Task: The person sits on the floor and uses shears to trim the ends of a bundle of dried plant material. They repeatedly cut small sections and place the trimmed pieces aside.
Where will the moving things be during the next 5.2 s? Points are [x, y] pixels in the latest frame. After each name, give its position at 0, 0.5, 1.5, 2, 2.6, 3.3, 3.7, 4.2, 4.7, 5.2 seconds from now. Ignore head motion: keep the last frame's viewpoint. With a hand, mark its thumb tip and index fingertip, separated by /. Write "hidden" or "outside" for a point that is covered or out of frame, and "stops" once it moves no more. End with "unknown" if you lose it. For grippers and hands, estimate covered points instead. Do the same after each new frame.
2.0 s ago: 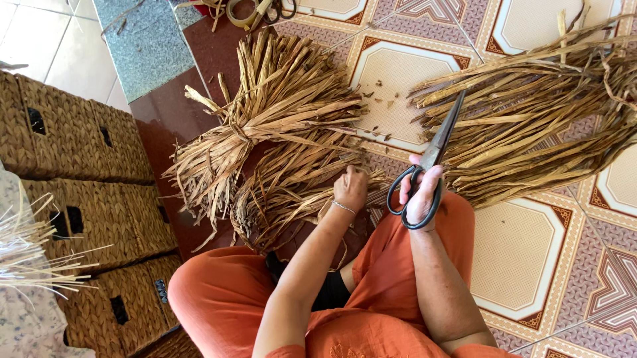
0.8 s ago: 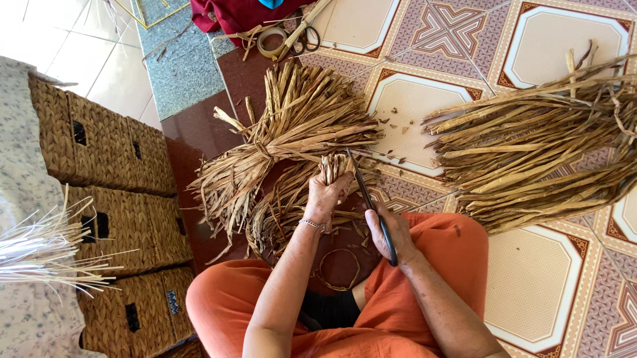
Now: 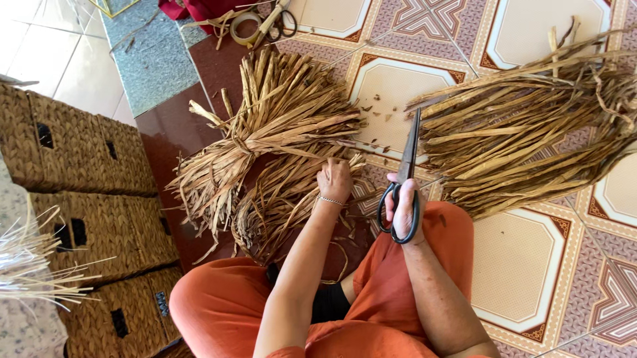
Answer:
large black-handled shears: [405, 179] [370, 192] [368, 195] [401, 180] [373, 190] [362, 197] [368, 189] [381, 176] [401, 173] [393, 176]
handful of dried stalks: [336, 177] [310, 163] [317, 173] [331, 181] [315, 170] [312, 170] [312, 168] [272, 172] [325, 217] [320, 210]
left hand: [347, 167]/[345, 166] [329, 154]/[330, 153] [334, 164]/[336, 163] [344, 172]/[340, 173] [338, 162]/[333, 156] [331, 160]/[329, 157] [329, 159]/[328, 157] [300, 164]/[292, 160] [352, 204]/[348, 202] [346, 201]/[340, 197]
right hand: [413, 182]/[390, 177] [367, 194]/[365, 185] [364, 197]/[365, 199] [408, 183]/[387, 180] [371, 191]/[366, 186] [358, 203]/[363, 184] [363, 195]/[361, 189] [363, 173]/[369, 173] [386, 169]/[387, 169] [378, 176]/[381, 172]

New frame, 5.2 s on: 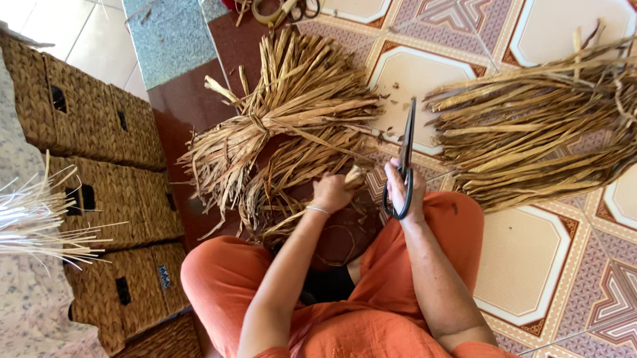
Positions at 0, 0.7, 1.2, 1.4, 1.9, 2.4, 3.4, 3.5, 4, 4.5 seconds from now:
large black-handled shears: [403, 167] [356, 139] [356, 125] [351, 147] [346, 174] [373, 166] [400, 169] [390, 171] [378, 134] [359, 177]
handful of dried stalks: [326, 196] [300, 167] [304, 161] [293, 156] [292, 159] [295, 162] [334, 171] [327, 164] [315, 168] [302, 155]
left hand: [353, 189]/[348, 185] [321, 168]/[320, 155] [329, 158]/[328, 150] [312, 148]/[309, 143] [311, 148]/[308, 142] [313, 156]/[315, 149] [358, 171]/[352, 166] [352, 165]/[348, 158] [338, 170]/[338, 160] [322, 144]/[318, 138]
right hand: [389, 166]/[391, 162] [333, 167]/[341, 138] [330, 149]/[340, 119] [344, 162]/[340, 144] [344, 188]/[341, 166] [377, 171]/[360, 168] [400, 173]/[390, 169] [387, 175]/[379, 167] [351, 162]/[361, 132] [360, 191]/[351, 168]

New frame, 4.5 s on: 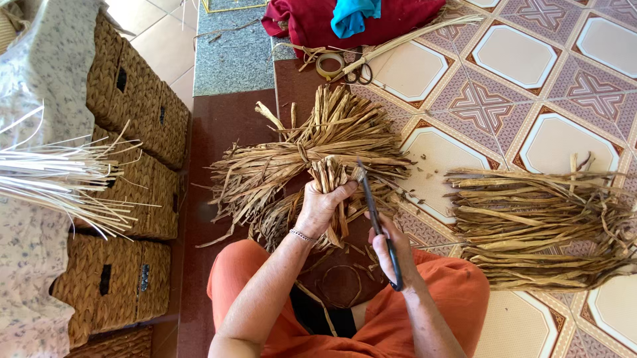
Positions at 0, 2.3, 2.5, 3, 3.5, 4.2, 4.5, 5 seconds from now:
large black-handled shears: [377, 225] [364, 225] [367, 234] [367, 234] [367, 234] [367, 234] [362, 224] [389, 229]
handful of dried stalks: [331, 191] [193, 68] [263, 113] [280, 142] [344, 209] [321, 183] [305, 179] [307, 176]
left hand: [352, 186]/[351, 180] outside/[166, 9] [306, 44]/[296, 36] [228, 69]/[218, 69] [258, 192]/[219, 189] [325, 195]/[326, 194] [305, 180]/[309, 191] [304, 188]/[311, 177]
right hand: [377, 238]/[369, 215] [355, 232]/[372, 209] [333, 223]/[358, 162] [338, 205]/[339, 194] [366, 193]/[370, 197] [398, 182]/[421, 164] [360, 247]/[369, 229] [379, 229]/[383, 221]

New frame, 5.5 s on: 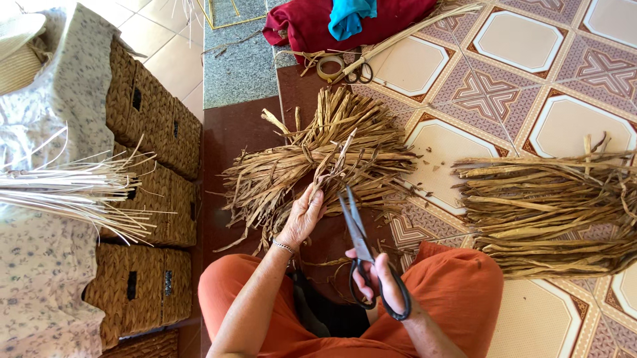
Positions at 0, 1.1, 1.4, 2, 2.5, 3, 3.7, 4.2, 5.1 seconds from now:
large black-handled shears: [363, 251] [389, 227] [382, 242] [381, 248] [383, 250] [380, 253] [382, 255] [385, 257] [413, 250]
handful of dried stalks: [321, 184] [319, 187] [318, 189] [320, 194] [328, 194] [329, 197] [334, 204] [337, 206] [306, 193]
left hand: [322, 193]/[327, 185] [315, 197]/[325, 189] [312, 196]/[324, 189] [320, 201]/[328, 191] [331, 205]/[333, 205] [331, 206]/[334, 213] [336, 214]/[332, 192] [335, 220]/[335, 195] [301, 195]/[315, 202]
right hand: [388, 255]/[349, 252] [392, 233]/[370, 225] [378, 246]/[374, 235] [381, 252]/[371, 245] [384, 261]/[373, 242] [380, 261]/[373, 250] [387, 262]/[370, 245] [389, 266]/[374, 247] [418, 256]/[395, 241]

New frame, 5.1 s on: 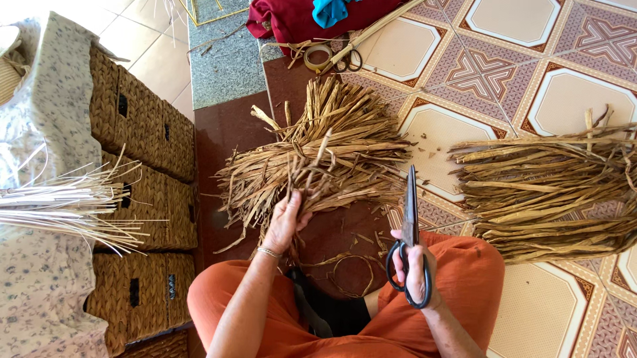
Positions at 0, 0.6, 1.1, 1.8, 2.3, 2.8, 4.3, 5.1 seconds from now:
large black-handled shears: [411, 241] [358, 265] [349, 252] [360, 243] [359, 231] [383, 220] hidden [364, 245]
handful of dried stalks: [302, 189] [292, 191] [294, 192] [299, 191] [307, 205] [303, 198] [379, 194] [569, 262]
left hand: [296, 191]/[311, 197] [293, 191]/[292, 201] [288, 190]/[288, 203] [300, 197]/[303, 201] [302, 212]/[307, 216] [299, 203]/[301, 213] [421, 140]/[419, 118] [416, 207]/[422, 192]
right hand: [417, 246]/[393, 232] [377, 258]/[341, 262] [367, 253]/[336, 243] [371, 250]/[346, 246] [371, 240]/[347, 228] [386, 223]/[365, 220] [344, 242]/[346, 230] [518, 250]/[529, 262]

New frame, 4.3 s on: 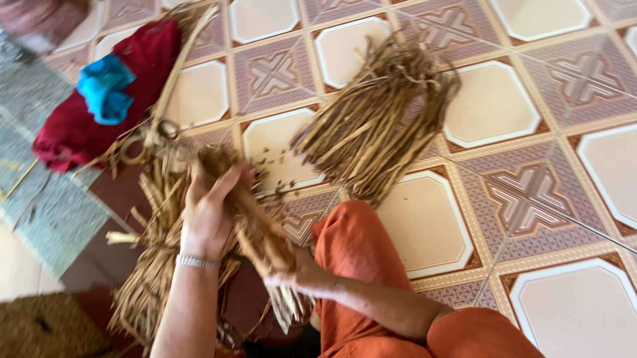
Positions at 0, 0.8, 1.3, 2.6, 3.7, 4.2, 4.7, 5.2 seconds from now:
large black-handled shears: hidden [287, 270] [287, 270] [297, 264] [322, 208] [322, 204] [300, 194] [306, 196]
handful of dried stalks: [254, 227] [436, 153] [425, 146] hidden hidden hidden hidden hidden
loose bunch of dried stalks: [221, 261] [221, 261] [221, 261] [240, 247] [168, 180] [268, 252] stops
left hand: [235, 168]/[228, 149] [298, 207]/[299, 190] [274, 237]/[274, 224] [258, 271]/[218, 251] [158, 200]/[150, 201] [261, 304]/[245, 276] [242, 264]/[241, 265] [259, 223]/[255, 221]
right hand: [267, 283]/[264, 271] [400, 173]/[416, 173] [385, 174]/[406, 156] [318, 275]/[310, 257] [321, 229]/[312, 207] [317, 226]/[316, 198] [302, 195]/[297, 193] [312, 190]/[303, 202]

